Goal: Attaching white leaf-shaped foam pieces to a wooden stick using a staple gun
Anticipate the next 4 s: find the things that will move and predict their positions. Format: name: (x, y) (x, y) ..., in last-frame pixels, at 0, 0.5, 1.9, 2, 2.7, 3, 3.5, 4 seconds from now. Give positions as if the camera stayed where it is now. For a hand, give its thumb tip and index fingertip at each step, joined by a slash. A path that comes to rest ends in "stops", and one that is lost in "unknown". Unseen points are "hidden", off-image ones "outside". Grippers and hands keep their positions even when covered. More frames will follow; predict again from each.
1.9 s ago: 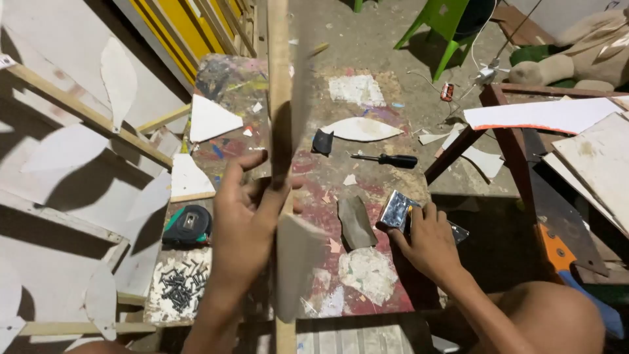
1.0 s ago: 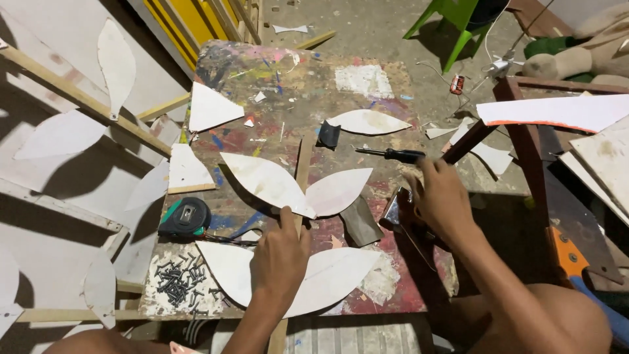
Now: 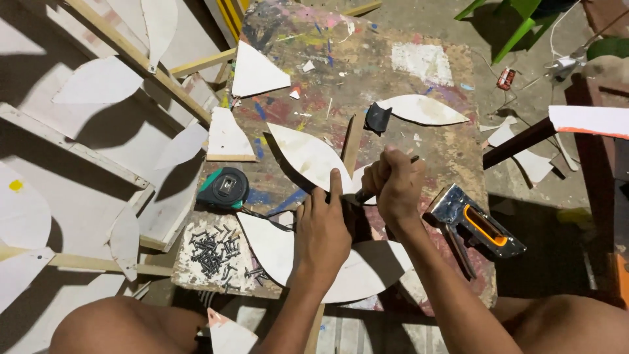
black-handled screwdriver: (383, 182) (384, 178) (413, 182) (424, 194) (432, 234) (436, 257) stops
left hand: (337, 220)/(334, 173) (339, 224)/(333, 172) (352, 215)/(335, 175) (359, 213)/(340, 176) (332, 181)/(318, 164) (337, 189)/(324, 173) (342, 189)/(327, 174) (346, 188)/(331, 170)
right hand: (388, 147)/(393, 182) (388, 146)/(390, 184) (403, 191)/(406, 197) (413, 206)/(413, 200) (433, 239)/(434, 235) (460, 223)/(467, 221) (461, 227)/(470, 221) (461, 239)/(475, 226)

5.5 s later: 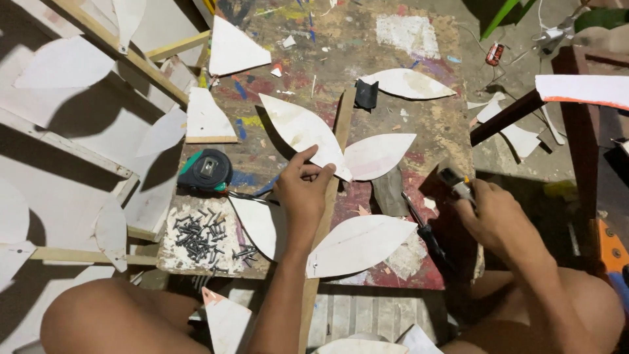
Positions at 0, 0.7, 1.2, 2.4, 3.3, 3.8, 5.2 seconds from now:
metal staple gun with orange trim: (462, 189) (368, 165) (366, 161) (375, 165) (390, 164) (360, 180) (353, 173)
left hand: (331, 165)/(317, 147) (328, 170)/(316, 149) (327, 173)/(318, 152) (329, 171)/(319, 153) (318, 167)/(317, 149) stops
right hand: (459, 200)/(471, 204) (373, 175)/(393, 179) (363, 169)/(397, 175) (374, 174)/(392, 174) (384, 160)/(418, 169) (362, 190)/(391, 185) (358, 196)/(384, 193)

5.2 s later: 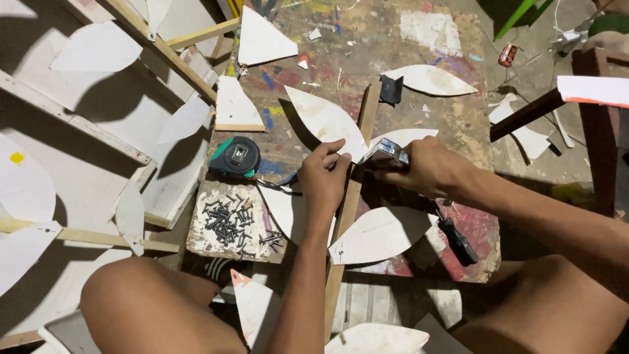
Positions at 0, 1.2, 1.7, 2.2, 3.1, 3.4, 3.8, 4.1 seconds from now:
metal staple gun with orange trim: (395, 159) (497, 178) (504, 169) stops
black-handled screwdriver: (447, 226) (447, 226) (434, 208) (447, 203) (464, 95) (423, 157) (479, 110) (422, 144)
left hand: (344, 156)/(343, 141) (348, 151)/(341, 164) (364, 168)/(320, 140) (368, 166)/(365, 141) (361, 184)/(359, 132) (354, 189)/(363, 140) (346, 191)/(360, 135) (360, 188)/(359, 135)
right hand: (383, 187)/(408, 185) (457, 187)/(486, 182) (452, 194)/(450, 193) (439, 205)/(444, 205) (543, 45)/(510, 101) (411, 109)/(411, 152) (519, 61)/(492, 125) (427, 102)/(424, 137)

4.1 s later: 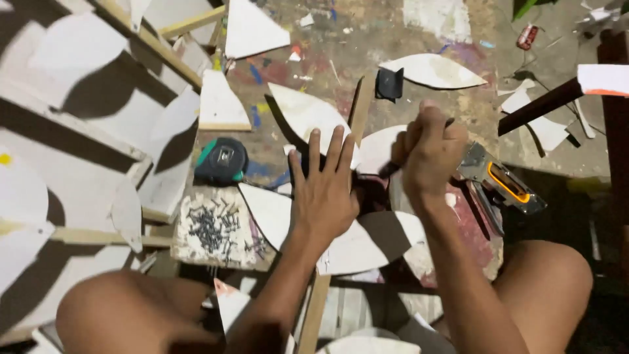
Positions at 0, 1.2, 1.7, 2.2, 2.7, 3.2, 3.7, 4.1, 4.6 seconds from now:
black-handled screwdriver: (415, 150) (387, 175) (410, 164) (407, 151) (405, 174) (420, 134) (403, 113) (413, 106) (371, 136)
left hand: (350, 193)/(350, 137) (353, 190)/(352, 136) (346, 196)/(351, 137) (346, 192)/(350, 139) (357, 190)/(342, 140) (344, 185)/(342, 156) (356, 180)/(340, 155) (359, 187)/(340, 155) (341, 185)/(337, 158)
right hand: (422, 102)/(418, 142) (367, 183)/(372, 168) (378, 180)/(379, 177) (375, 173)/(382, 175) (375, 185)/(368, 157) (446, 69)/(434, 126) (426, 55)/(410, 102) (441, 44)/(428, 97) (369, 93)/(360, 133)

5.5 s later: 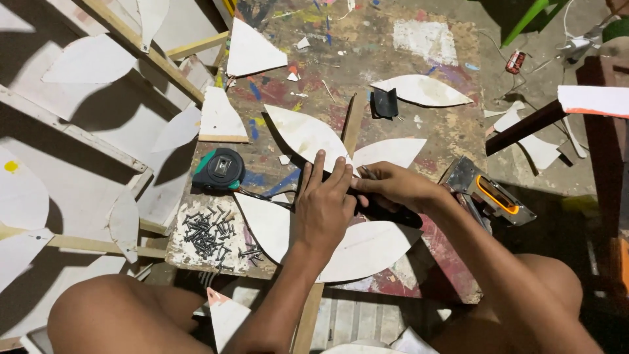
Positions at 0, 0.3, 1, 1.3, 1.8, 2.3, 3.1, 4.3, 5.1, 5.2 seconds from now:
black-handled screwdriver: (383, 205) (380, 190) (380, 186) (383, 189) (379, 184) (378, 181) (402, 191) (423, 200) (457, 205) (449, 203)
left hand: (345, 195)/(351, 167) (346, 193)/(351, 165) (346, 196)/(350, 166) (346, 194)/(352, 165) (346, 196)/(351, 164) (346, 194)/(350, 165) (345, 198)/(349, 164) (347, 196)/(349, 166) (348, 178)/(351, 165) (351, 179)/(351, 165)
right hand: (350, 182)/(364, 193) (350, 186)/(370, 193) (351, 183)/(364, 194) (355, 186)/(361, 191) (354, 180)/(353, 178) (361, 180)/(357, 172) (364, 193)/(367, 186) (407, 208)/(399, 189) (443, 200)/(441, 183) (444, 197)/(439, 188)

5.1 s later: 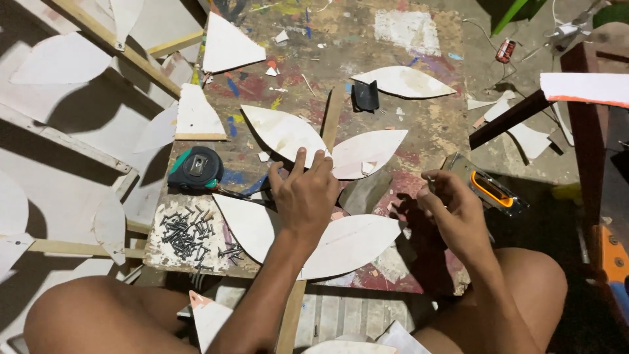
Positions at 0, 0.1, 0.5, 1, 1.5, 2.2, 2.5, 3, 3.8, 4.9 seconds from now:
flat gray stone-like piece: (364, 194) (364, 194) (365, 192) (404, 187) (339, 188) hidden hidden hidden hidden hidden
left hand: (329, 175)/(331, 161) (332, 175)/(331, 160) (332, 184)/(331, 149) (330, 188)/(333, 148) (311, 175)/(324, 149) (314, 173)/(325, 152) (315, 175)/(325, 152) (316, 174)/(325, 152) (320, 174)/(327, 154) (322, 167)/(319, 150)
right hand: (425, 193)/(423, 176) (425, 190)/(421, 181) (363, 192)/(382, 165) (405, 175)/(398, 164) (334, 186)/(343, 180) (336, 176)/(335, 181) (354, 171)/(358, 171) (334, 177)/(337, 178) (350, 166)/(354, 162) (335, 182)/(329, 162)

